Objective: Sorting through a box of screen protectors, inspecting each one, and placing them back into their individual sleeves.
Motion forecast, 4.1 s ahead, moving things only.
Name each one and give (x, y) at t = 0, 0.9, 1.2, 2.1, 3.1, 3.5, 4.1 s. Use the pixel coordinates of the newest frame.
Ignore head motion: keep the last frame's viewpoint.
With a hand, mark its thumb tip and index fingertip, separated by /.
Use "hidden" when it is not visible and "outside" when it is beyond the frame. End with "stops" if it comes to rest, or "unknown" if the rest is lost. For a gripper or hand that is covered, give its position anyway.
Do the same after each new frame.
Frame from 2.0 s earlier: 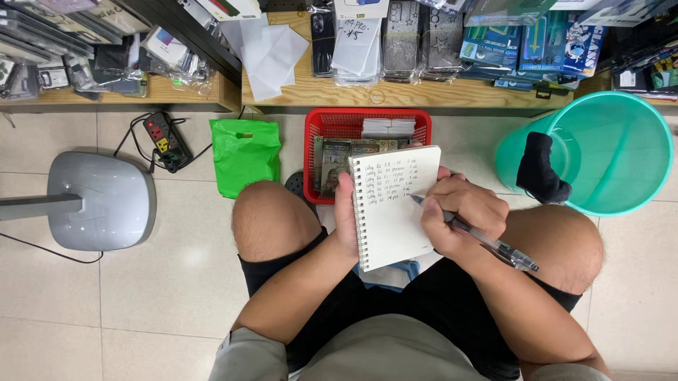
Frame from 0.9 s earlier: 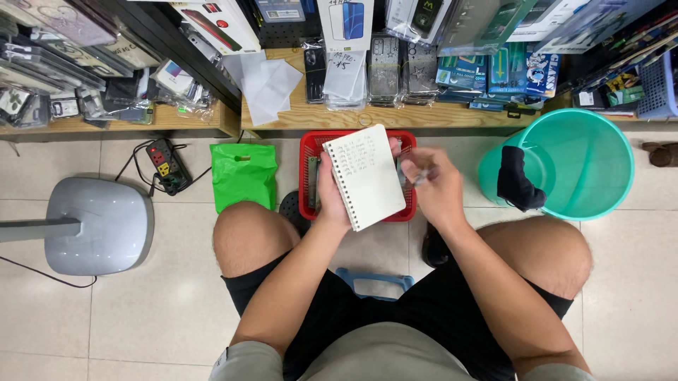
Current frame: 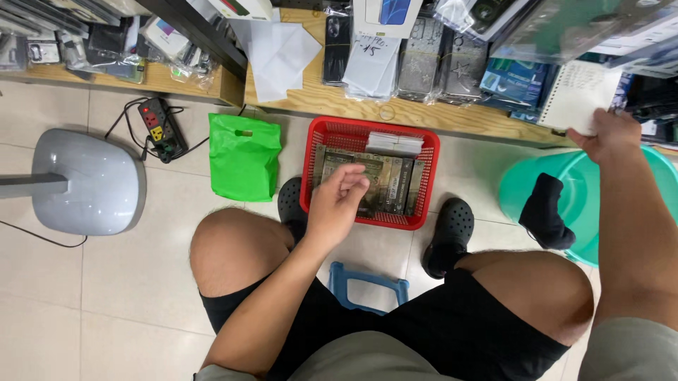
white spiral notebook: (579, 97) (551, 92) (565, 84) stops
holographic King Kong Glass box: (371, 169) (371, 169) (371, 169) (365, 184) (421, 168) stops
left hand: (366, 181)/(366, 171) (377, 183)/(369, 174) (363, 182)/(357, 181) (342, 184)/(333, 166) (418, 184)/(426, 132) (408, 188)/(420, 136) (407, 187)/(403, 127)
right hand: (592, 117)/(600, 103) (577, 94)/(570, 75) (542, 101)/(546, 95) (381, 170)/(386, 152) (451, 192)/(472, 165) (450, 183)/(462, 167) (452, 183)/(458, 160)

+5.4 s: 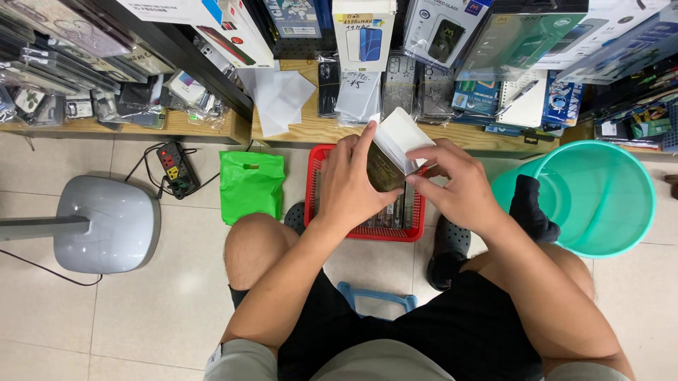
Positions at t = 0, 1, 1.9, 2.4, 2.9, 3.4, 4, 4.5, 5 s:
holographic King Kong Glass box: (388, 167) (392, 198) (395, 210) (403, 207) (405, 220) (377, 209) (360, 230) (356, 226) (370, 210)
dark cleaning cloth: (530, 210) (530, 210) (530, 210) (530, 210) (530, 210) (530, 194) (586, 154) (498, 198) (434, 200)
left hand: (395, 191)/(371, 122) (404, 188)/(377, 137) (390, 166)/(396, 160) (385, 162)/(402, 148) (376, 164)/(418, 156) (334, 156)/(380, 138) (314, 192)/(378, 146) (308, 184)/(368, 146) (334, 169)/(368, 139)
right hand: (411, 179)/(409, 154) (420, 165)/(420, 151) (425, 164)/(416, 163) (435, 140)/(423, 155) (575, 132)/(569, 134) (529, 214)/(529, 189) (622, 168)/(628, 139) (596, 200)/(540, 141) (441, 241)/(447, 190)

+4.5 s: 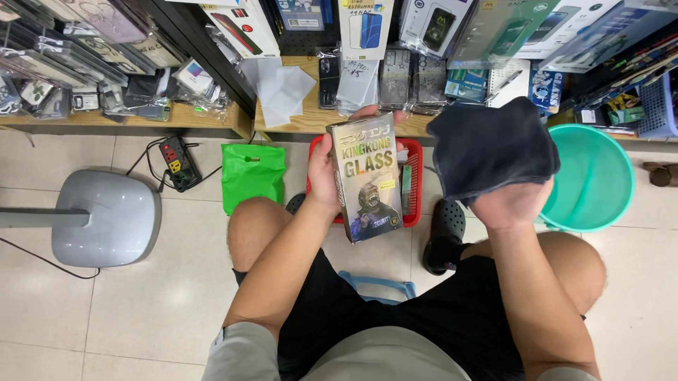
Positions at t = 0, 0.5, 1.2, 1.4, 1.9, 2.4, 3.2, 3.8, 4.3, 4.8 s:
holographic King Kong Glass box: (367, 178) (377, 171) (365, 176) (356, 155) (379, 189) (368, 170) (377, 164) (366, 152) (367, 170) (381, 194)
dark cleaning cloth: (493, 148) (434, 164) (376, 161) (366, 182) (392, 131) (438, 128) (402, 136) (399, 173) (362, 188) (408, 132)
left hand: (324, 136)/(376, 105) (344, 131)/(374, 107) (343, 138)/(368, 117) (321, 128)/(349, 101) (359, 135)/(385, 138) (340, 132)/(345, 117) (361, 135)/(355, 115) (335, 113)/(339, 101) (362, 130)/(369, 117) (388, 154)/(405, 146)
right hand: (577, 140)/(527, 95) (441, 202)/(446, 157) (347, 220)/(367, 157) (342, 236)/(352, 184) (369, 176)/(376, 130) (476, 118)/(469, 102) (404, 160)/(415, 122) (412, 171)/(405, 143) (343, 253)/(331, 216) (425, 146)/(413, 114)

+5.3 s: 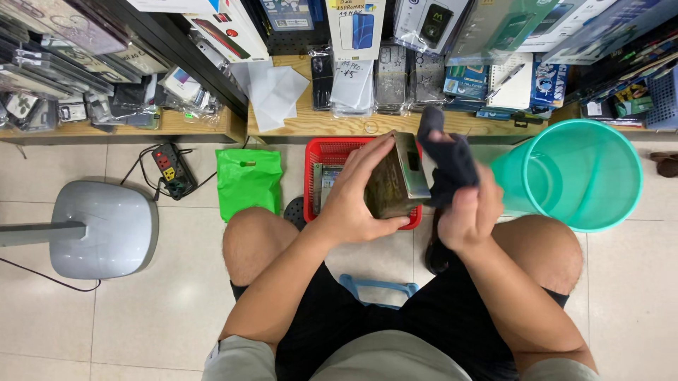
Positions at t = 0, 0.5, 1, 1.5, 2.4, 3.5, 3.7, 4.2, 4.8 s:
holographic King Kong Glass box: (395, 178) (409, 209) (403, 208) (354, 140) (339, 144) (362, 210) (354, 204) (378, 178) (373, 170)
dark cleaning cloth: (447, 161) (427, 167) (429, 164) (412, 165) (387, 155) (464, 185) (454, 174) (489, 159) (531, 188)
left hand: (409, 220)/(392, 138) (422, 249)/(412, 167) (418, 247)/(406, 153) (345, 113)/(330, 121) (325, 112)/(321, 125) (344, 191)/(425, 164) (323, 182)/(416, 154) (380, 171)/(397, 118) (387, 158)/(370, 104)
right hand: (472, 188)/(452, 163) (464, 197)/(423, 157) (469, 184)/(426, 156) (431, 193)/(410, 145) (363, 183)/(364, 158) (491, 149)/(485, 136) (486, 157)/(471, 149) (533, 135)/(525, 131) (564, 176)/(564, 177)

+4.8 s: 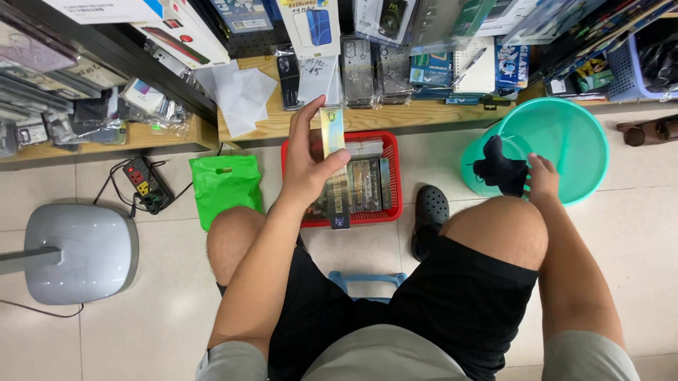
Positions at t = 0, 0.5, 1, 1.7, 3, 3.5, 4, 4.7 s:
holographic King Kong Glass box: (334, 167) (340, 137) (317, 144) (253, 119) (266, 133) (277, 129) (303, 132) (349, 141)
left hand: (346, 153)/(324, 100) (368, 161)/(315, 101) (346, 163)/(283, 110) (292, 133)/(211, 94) (301, 144)/(225, 106) (311, 143)/(240, 104) (334, 149)/(270, 105) (313, 134)/(299, 96)
right hand: (530, 154)/(531, 156) (470, 120)/(469, 108) (366, 177)/(373, 171) (355, 179)/(362, 172) (356, 199)/(375, 187) (354, 212)/(369, 212) (350, 213)/(360, 195) (369, 173)/(363, 136)

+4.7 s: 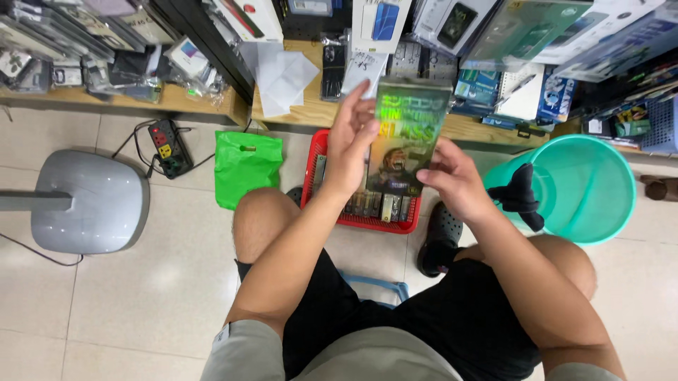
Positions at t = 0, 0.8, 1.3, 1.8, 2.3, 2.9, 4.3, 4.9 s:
holographic King Kong Glass box: (406, 138) (379, 145) (369, 152) (405, 167) (410, 172) (414, 169) (344, 146) (335, 138)
stack of white screen protector sleeves: hidden hidden hidden hidden (420, 170) (419, 166) hidden (415, 153)
left hand: (380, 123)/(367, 83) (353, 143)/(383, 115) (423, 182)/(341, 107) (400, 184)/(406, 132) (396, 187)/(406, 134) (417, 194)/(414, 148) (365, 164)/(419, 139) (337, 167)/(412, 124)
right hand: (414, 174)/(415, 135) (406, 176)/(388, 161) (395, 175)/(404, 150) (423, 174)/(425, 153) (438, 169)/(432, 164) (454, 149)/(452, 132) (436, 138)/(396, 144) (408, 152)/(407, 137)

